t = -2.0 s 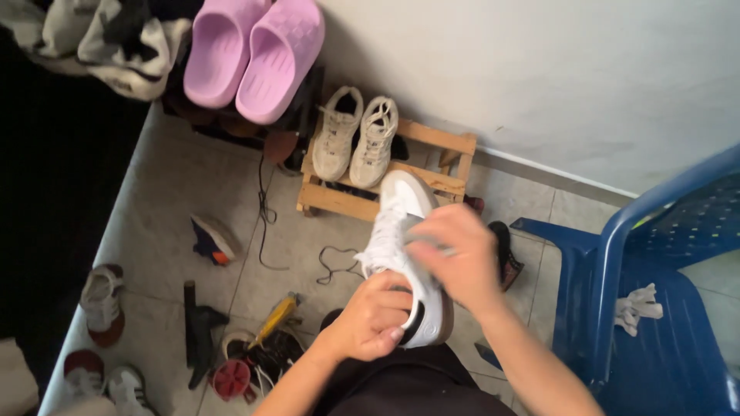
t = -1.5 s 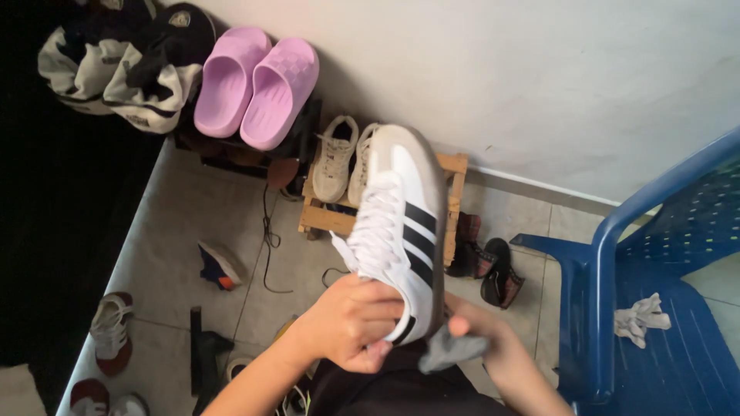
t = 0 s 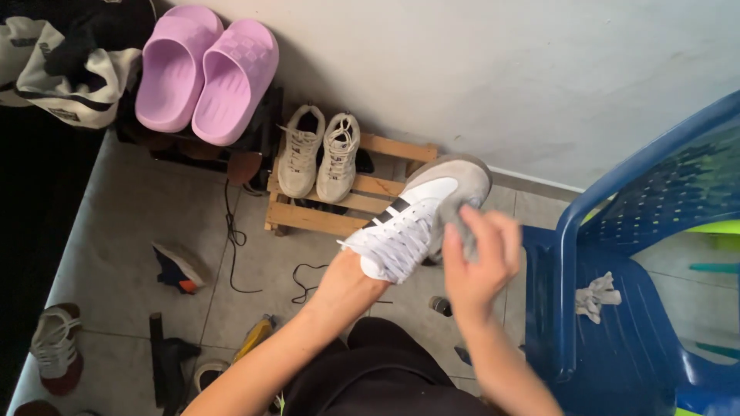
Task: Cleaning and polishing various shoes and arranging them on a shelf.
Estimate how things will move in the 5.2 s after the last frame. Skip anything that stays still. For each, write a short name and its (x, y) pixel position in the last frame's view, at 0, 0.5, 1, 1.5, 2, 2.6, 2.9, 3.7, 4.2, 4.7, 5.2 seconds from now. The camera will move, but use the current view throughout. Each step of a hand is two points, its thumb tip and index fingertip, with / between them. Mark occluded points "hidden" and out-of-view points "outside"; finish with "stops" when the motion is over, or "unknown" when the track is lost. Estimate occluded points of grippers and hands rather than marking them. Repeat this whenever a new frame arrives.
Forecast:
white sneaker with black stripes: (416, 220) (402, 230) (398, 259) (391, 267) (412, 242) (394, 213) (385, 217) (400, 187) (376, 144) (371, 202) (371, 202)
grey cleaning cloth: (456, 222) (452, 268) (434, 237) (429, 242) (464, 249) (463, 292) (453, 293) (439, 298) (451, 308) (438, 294) (339, 325)
left hand: (391, 268)/(415, 239) (374, 272)/(393, 248) (384, 287)/(405, 262) (379, 290)/(397, 268) (389, 281)/(410, 254) (386, 259)/(394, 234) (372, 226)/(377, 222) (398, 166)/(392, 170) (386, 144)/(381, 138) (353, 267)/(349, 261) outside/(255, 414)
right hand: (451, 230)/(466, 215) (456, 251)/(464, 238) (434, 236)/(441, 227) (418, 242)/(419, 233) (456, 247)/(462, 230) (469, 268)/(462, 270) (457, 270)/(457, 265) (446, 277)/(442, 278) (461, 290)/(457, 292) (437, 281)/(434, 273) (339, 316)/(330, 309)

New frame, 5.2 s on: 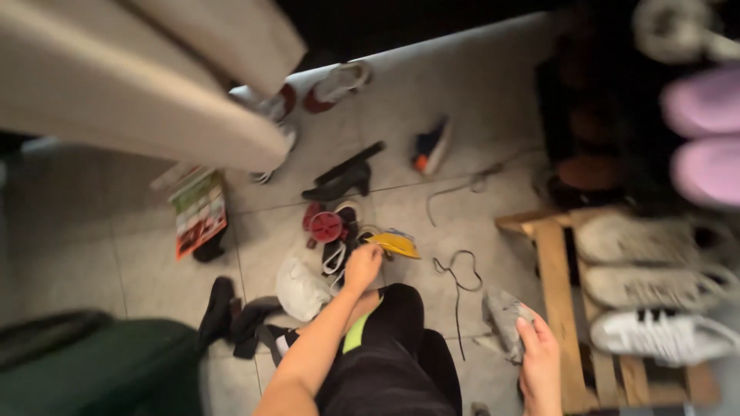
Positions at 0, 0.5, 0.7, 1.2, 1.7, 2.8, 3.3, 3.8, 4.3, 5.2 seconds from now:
white sneaker with black stripes: (275, 156) (275, 156) (275, 156) (275, 145) (550, 288) (600, 275) (685, 308) outside outside (613, 386)
grey cleaning cloth: (505, 324) (424, 248) (416, 240) (452, 274) (517, 332) (632, 406) outside outside outside outside
left hand: (378, 251)/(379, 249) (266, 186)/(259, 179) (251, 173)/(251, 165) (278, 177)/(275, 174) (473, 326)/(476, 324) (558, 345)/(590, 320) (652, 367)/(707, 332) outside outside outside
right hand: (519, 324)/(516, 307) (435, 240)/(433, 233) (426, 231)/(427, 225) (469, 272)/(470, 263) (518, 337)/(534, 322) (587, 384)/(637, 392) outside outside outside outside

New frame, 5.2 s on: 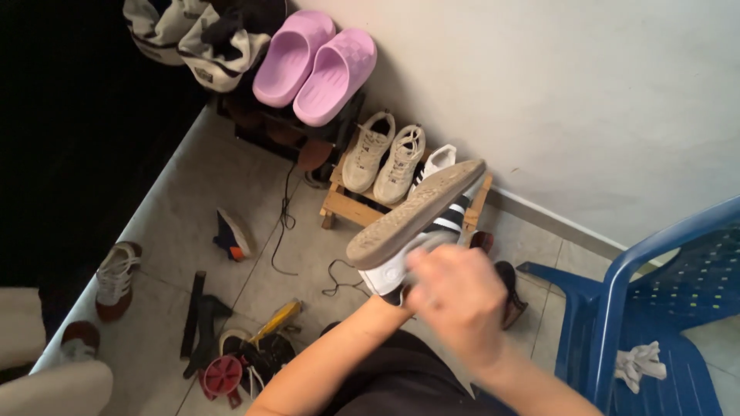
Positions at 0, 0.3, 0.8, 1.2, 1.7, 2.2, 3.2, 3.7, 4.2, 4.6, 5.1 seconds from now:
white sneaker with black stripes: (416, 229) (401, 219) (399, 214) (398, 174) (374, 172) (406, 179) (452, 178) (444, 232) (453, 258) (461, 253) (477, 205)
grey cleaning cloth: (428, 246) (442, 246) (435, 253) (539, 267) (424, 281) (429, 293) (477, 252) (500, 280) (502, 291) (474, 274) (528, 311)
left hand: (443, 253)/(449, 229) (422, 260)/(427, 243) (426, 256)/(431, 242) (374, 202)/(389, 182) (338, 206)/(367, 175) (362, 214)/(394, 185) (403, 211)/(432, 183) (460, 264)/(472, 248) (477, 278)/(497, 249) (484, 289)/(488, 276) (480, 208)/(482, 210)
right hand: (416, 285)/(411, 256) (432, 273)/(426, 246) (439, 269)/(430, 241) (566, 269)/(564, 239) (417, 284)/(425, 267) (419, 285)/(435, 273) (476, 253)/(489, 237) (513, 266)/(515, 255) (505, 283)/(511, 269) (474, 269)/(477, 256) (532, 298)/(537, 295)

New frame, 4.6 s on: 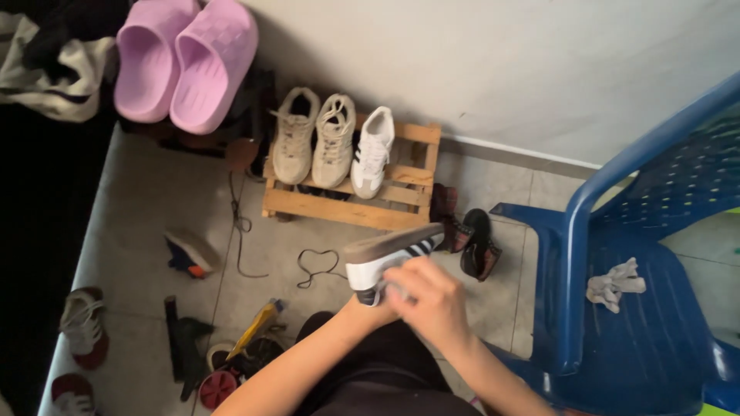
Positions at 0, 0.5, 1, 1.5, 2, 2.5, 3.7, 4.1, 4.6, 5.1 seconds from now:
white sneaker with black stripes: (391, 257) (415, 180) (397, 146) (433, 186) stops
grey cleaning cloth: (395, 289) (477, 287) (478, 338) (469, 318) (456, 302) (385, 287) (315, 309) (344, 320) (298, 309) (404, 310)
red sneaker with white stripes: (86, 327) (86, 327) (86, 327) (86, 327) (86, 327) (86, 327) (75, 381) (93, 374) (141, 376) (332, 376)
left hand: (415, 295)/(417, 280) (417, 189)/(419, 189) (412, 138)/(412, 139) (361, 182)/(351, 170) (362, 202)/(350, 196) (382, 283)/(380, 277) (102, 365)/(97, 364) (115, 364)/(109, 364) (147, 375)/(150, 384) (300, 365)/(331, 353)
right hand: (395, 283)/(393, 270) (479, 273)/(483, 268) (479, 324)/(481, 321) (472, 303)/(471, 302) (455, 288)/(455, 284) (385, 298)/(377, 271) (319, 309)/(319, 288) (345, 319)/(349, 297) (305, 319)/(309, 290) (411, 339)/(435, 301)

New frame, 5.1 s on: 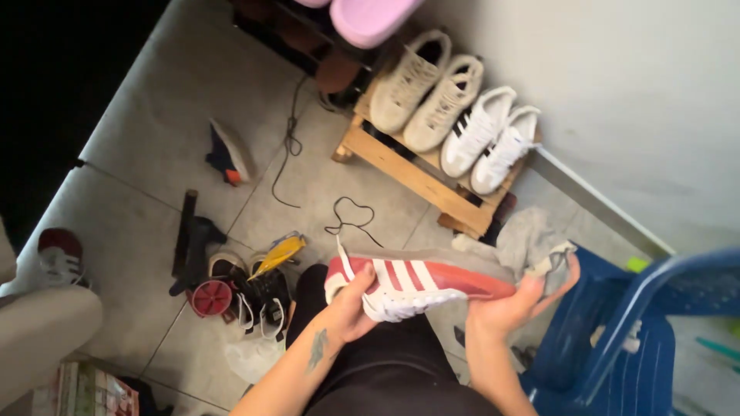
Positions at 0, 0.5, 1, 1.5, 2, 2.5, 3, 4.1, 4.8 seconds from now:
grey cleaning cloth: (530, 246) (590, 298) (617, 292) (427, 310) (482, 289) (439, 264) (430, 265) stops
red sneaker with white stripes: (416, 285) (446, 279) (510, 294) (422, 236) (423, 234) (415, 213) (406, 178) (399, 155) (399, 155)
red sneaker with white stripes: (60, 259) (60, 259) (60, 259) (60, 259) (60, 259) (60, 259) (60, 259) (60, 259) (78, 293)
left hand: (369, 266)/(401, 265) (446, 320)/(443, 317) (550, 337)/(565, 287) (437, 272)/(445, 262) (418, 234)/(426, 231) (418, 215)/(407, 212) (407, 168)/(394, 167) (203, 289)/(201, 292) (115, 306)/(111, 308)
right hand: (532, 275)/(561, 248) (603, 316)/(638, 315) (616, 289)/(641, 284) (448, 322)/(455, 297) (493, 270)/(498, 254) (448, 251)/(456, 251) (442, 267)/(444, 265) (341, 236)/(339, 232) (337, 226)/(338, 223)

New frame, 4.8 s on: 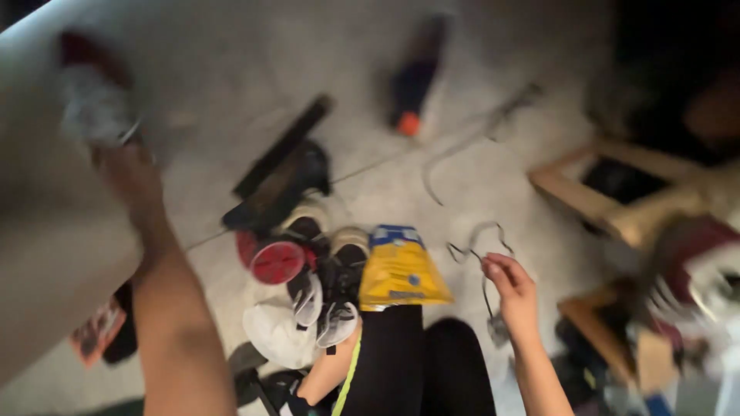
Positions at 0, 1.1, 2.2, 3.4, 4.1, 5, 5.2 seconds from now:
red sneaker with white stripes: (97, 95) (661, 359) (695, 389) stops
left hand: (142, 147)/(133, 145) (595, 339)/(591, 331) (403, 229)/(406, 221) (301, 92)/(280, 80) (308, 92)/(288, 73) (429, 157)/(432, 160) (513, 181)/(511, 187)
right hand: (495, 270)/(490, 260) (619, 381)/(622, 378) outside outside (468, 34)/(521, 19) outside outside

